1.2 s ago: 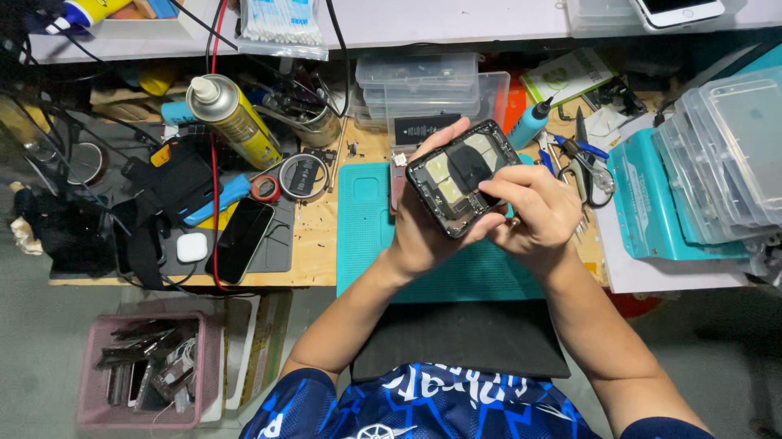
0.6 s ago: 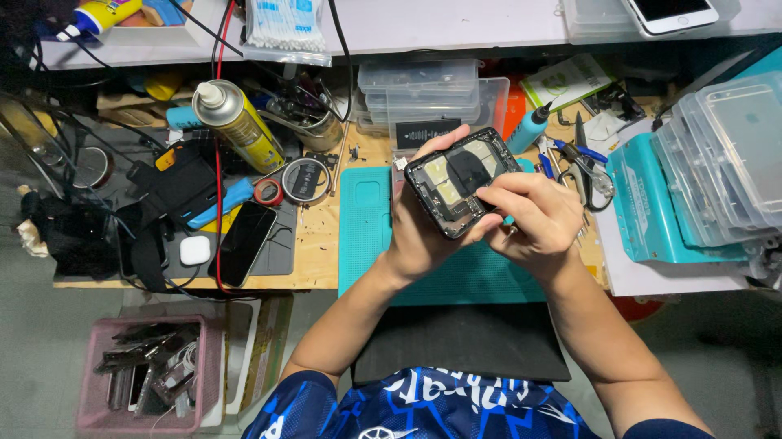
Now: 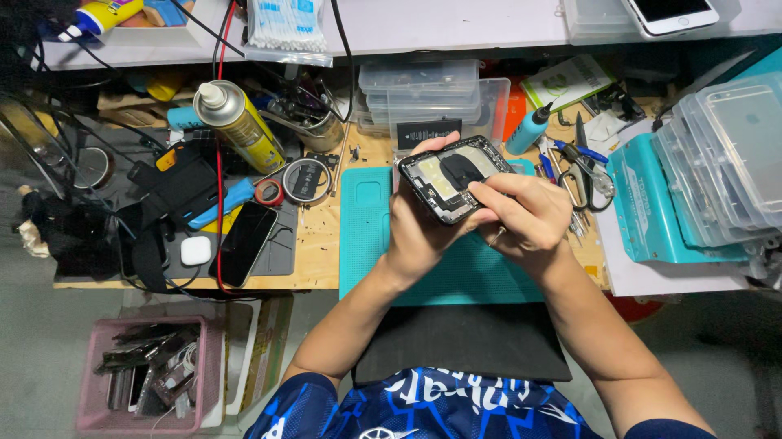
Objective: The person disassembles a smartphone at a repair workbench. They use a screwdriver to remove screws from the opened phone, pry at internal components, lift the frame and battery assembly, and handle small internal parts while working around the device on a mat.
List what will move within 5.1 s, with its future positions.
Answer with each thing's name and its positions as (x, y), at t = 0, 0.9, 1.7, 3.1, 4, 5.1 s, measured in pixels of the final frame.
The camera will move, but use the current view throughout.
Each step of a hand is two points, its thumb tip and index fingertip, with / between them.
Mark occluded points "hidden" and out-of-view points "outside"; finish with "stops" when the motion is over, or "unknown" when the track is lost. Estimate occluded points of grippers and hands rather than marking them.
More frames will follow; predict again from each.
small metal screwdriver: (502, 230) (493, 226) (488, 231) (497, 230) (495, 222) (486, 218)
left hand: (494, 214)/(446, 143) (484, 204)/(438, 138) (484, 210)/(435, 142) (490, 216)/(436, 143) (485, 214)/(430, 140) (477, 200)/(425, 139)
right hand: (476, 199)/(476, 183) (467, 189)/(473, 179) (466, 198)/(473, 181) (472, 199)/(472, 184) (474, 191)/(470, 179) (469, 186)/(464, 173)

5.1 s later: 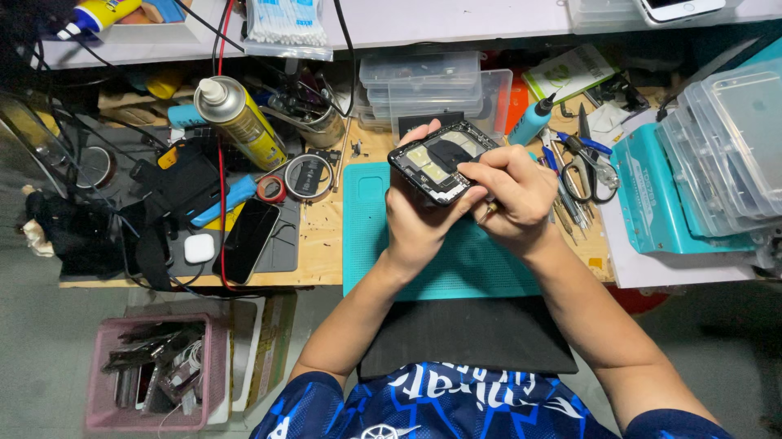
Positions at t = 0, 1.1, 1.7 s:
small metal screwdriver: (490, 209) (510, 218) (510, 220)
left hand: (481, 191)/(427, 130) (497, 214)/(436, 135) (490, 208)/(439, 134)
right hand: (472, 177)/(467, 163) (477, 189)/(480, 175) (483, 189)/(480, 177)

